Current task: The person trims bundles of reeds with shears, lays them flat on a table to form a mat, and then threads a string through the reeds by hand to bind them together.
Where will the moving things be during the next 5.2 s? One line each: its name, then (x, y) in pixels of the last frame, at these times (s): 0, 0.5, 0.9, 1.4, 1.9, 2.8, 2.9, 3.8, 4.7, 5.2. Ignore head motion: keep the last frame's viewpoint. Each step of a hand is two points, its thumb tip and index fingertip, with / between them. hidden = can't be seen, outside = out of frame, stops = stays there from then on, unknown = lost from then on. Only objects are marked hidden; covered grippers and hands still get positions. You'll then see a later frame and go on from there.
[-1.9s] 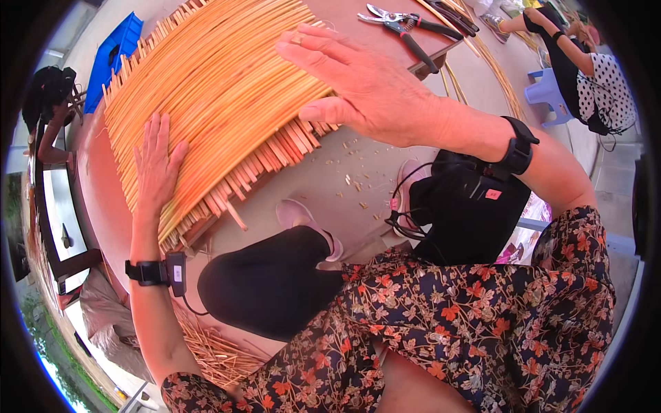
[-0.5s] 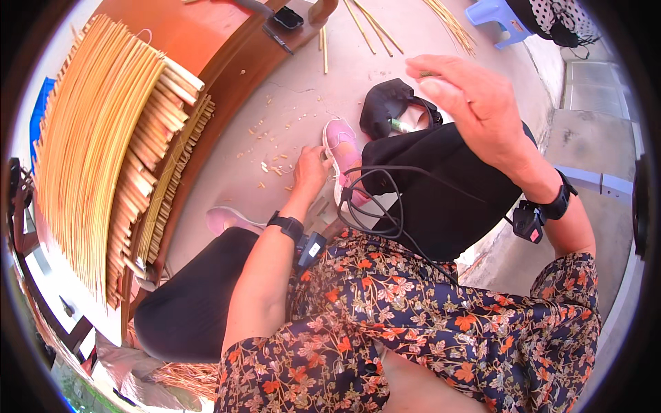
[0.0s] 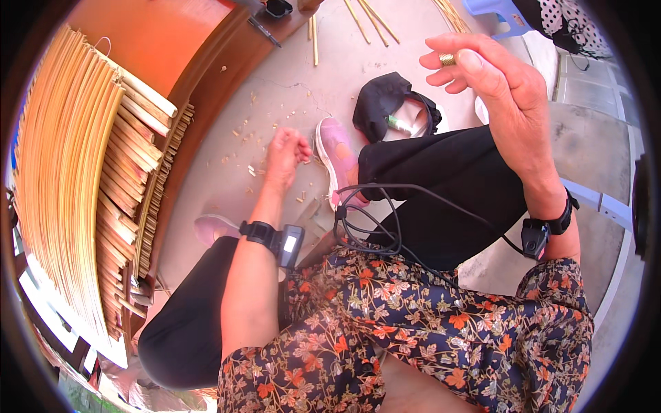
long white string: (284, 87) (304, 93) (326, 105) (243, 76) (236, 145) (212, 261) stops
short white thread tail: (104, 39) (104, 39) (104, 39) (104, 39) (104, 39) (104, 39) (104, 39) outside (259, 8) (259, 8)
left hand: (298, 130)/(298, 134) (284, 107)/(273, 122) (299, 113)/(281, 134) (77, 145)/(87, 167) (91, 315)/(99, 322) (141, 313)/(127, 306) (116, 281)/(103, 270) (193, 116)/(160, 82) (202, 124)/(185, 86) (196, 206)/(193, 189)
right hand: (469, 55)/(432, 45) (427, 48)/(412, 53) (383, 86)/(365, 70) (370, 71)/(362, 88) (414, 54)/(407, 67) (299, 34)/(293, 29) (259, 8)/(259, 9) outside (490, 111)/(478, 112) (405, 203)/(399, 210)

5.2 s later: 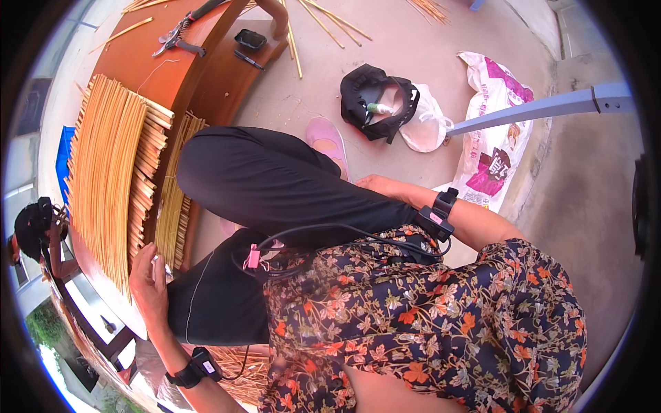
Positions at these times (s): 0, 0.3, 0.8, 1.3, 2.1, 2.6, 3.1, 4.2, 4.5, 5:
white string piece: hidden hidden hidden hidden hidden (243, 291) hidden (243, 277) (221, 304) (148, 400)
left hand: (158, 260)/(152, 247) (152, 274)/(151, 273) (154, 295)/(154, 295) (155, 300)/(154, 300) (157, 371)/(153, 355) (254, 319)/(257, 313) (253, 263)/(248, 263) (237, 273)/(242, 273) (217, 303)/(220, 304) (150, 389)/(156, 385)
right hand: (354, 190)/(353, 199) (350, 191)/(348, 199) (317, 119)/(311, 119) (249, 359)/(233, 347) (289, 387)/(277, 374) (287, 378)/(282, 361) (274, 369)/(274, 349) (256, 358)/(260, 340) (257, 364)/(257, 347) (184, 374)/(161, 364)

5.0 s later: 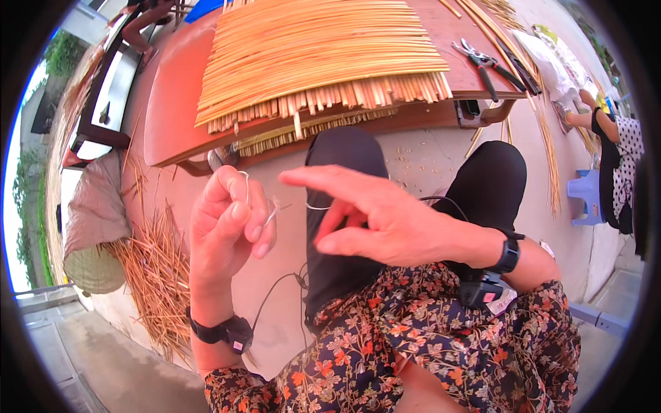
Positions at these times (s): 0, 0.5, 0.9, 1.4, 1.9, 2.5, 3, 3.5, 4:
long white string: (316, 208) (316, 208) (316, 208) (316, 208) (316, 208) (316, 208) (316, 208) (339, 193) (390, 140)
white string piece: (263, 212) (386, 196) (403, 199) (407, 213) (456, 230) (369, 230) hidden hidden hidden
thin metal needle: hidden hidden hidden hidden (449, 225) hidden hidden (461, 202) hidden
left hand: (238, 200)/(241, 207) (264, 183)/(264, 156) (251, 211)/(245, 184) (268, 219)/(262, 205) (412, 241)/(414, 236) (397, 246)/(400, 248) (217, 288)/(215, 282) (323, 217)/(320, 212) (427, 103)/(421, 103)
right hand: (328, 235)/(295, 197) (448, 197)/(427, 192) (460, 184)/(451, 181) (469, 189)/(462, 191) (461, 214)/(456, 216) (418, 241)/(414, 238) (480, 175)/(475, 179) (474, 186)/(468, 190) (490, 76)/(474, 85)

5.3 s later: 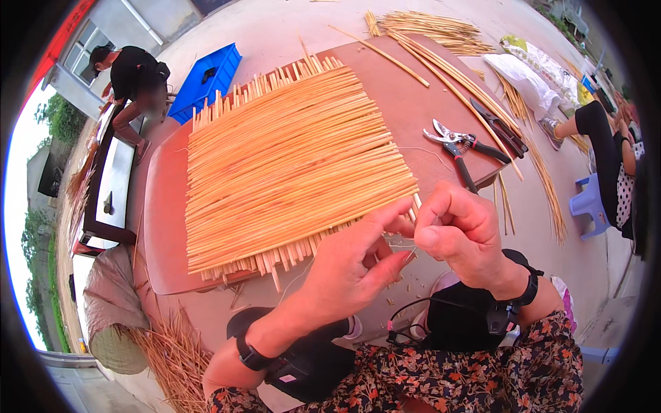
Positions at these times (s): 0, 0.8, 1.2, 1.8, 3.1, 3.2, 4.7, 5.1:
long white string: (398, 246) (398, 216) (388, 201) (389, 194) (383, 238) (410, 246) (418, 225) (411, 234)
left hand: (407, 254)/(411, 224) (331, 219)/(325, 217) (344, 232)/(341, 232) (370, 251)/(364, 246) (378, 322)/(375, 326) (378, 316)/(371, 320) (395, 234)/(394, 229) (405, 266)/(402, 263)
right hand: (426, 227)/(427, 229) (438, 175)/(447, 188) (432, 172)/(435, 174) (393, 224)/(399, 228) (479, 308)/(476, 310) (500, 336)/(491, 338) (410, 192)/(404, 196) (430, 171)/(424, 175)

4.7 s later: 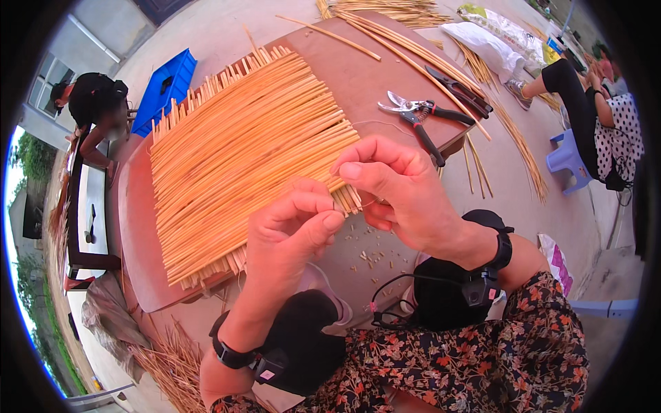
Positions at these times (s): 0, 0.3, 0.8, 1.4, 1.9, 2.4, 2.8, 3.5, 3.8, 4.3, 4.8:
long white string: (364, 205) (360, 216) (355, 229) (327, 259) (340, 241) (333, 233) (345, 225) (343, 230) (342, 231) (326, 249) (325, 240)
thin metal needle: hidden hidden hidden hidden hidden (353, 228) (353, 218) (340, 231) (335, 236) (335, 233) (314, 197)
left hand: (339, 220)/(338, 214) (363, 250)/(360, 248) (344, 214)/(344, 210) (334, 213)/(337, 209) (344, 215)/(326, 225) (317, 199)/(319, 196) (278, 185)/(319, 193) (318, 214)/(325, 213) (314, 210)/(316, 202) (318, 211)/(323, 200) (321, 214)/(325, 208)
right hand: (346, 171)/(341, 175) (365, 142)/(359, 148) (359, 171)/(358, 176) (343, 191)/(338, 200) (339, 208)/(341, 210) (344, 196)/(347, 199) (349, 192)/(355, 193) (337, 215)/(339, 214) (331, 207)/(330, 213) (333, 200)/(337, 200) (332, 187)/(332, 194)

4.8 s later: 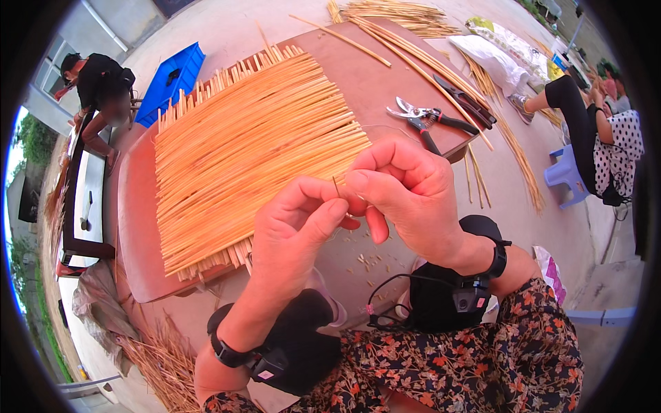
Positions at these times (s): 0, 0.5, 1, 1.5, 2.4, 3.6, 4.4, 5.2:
long white string: (346, 229) (354, 239) hidden hidden hidden (337, 225) (340, 215) (341, 218)
thin metal needle: (336, 187) (330, 180) (326, 179) (323, 183) (325, 188) (324, 188) (322, 194) (325, 196)
left hand: (342, 203)/(345, 198) (335, 196)/(335, 192) (331, 196)/(332, 188) (328, 201)/(329, 190) (328, 206)/(327, 193) (327, 206)/(327, 194) (322, 211)/(326, 202) (326, 213)/(328, 202)
right hand: (357, 176)/(356, 183) (357, 188)/(362, 185) (354, 189)/(359, 183) (348, 193)/(353, 187) (343, 194)/(350, 191) (339, 192)/(340, 190) (347, 191)/(342, 187) (338, 198)/(347, 192)

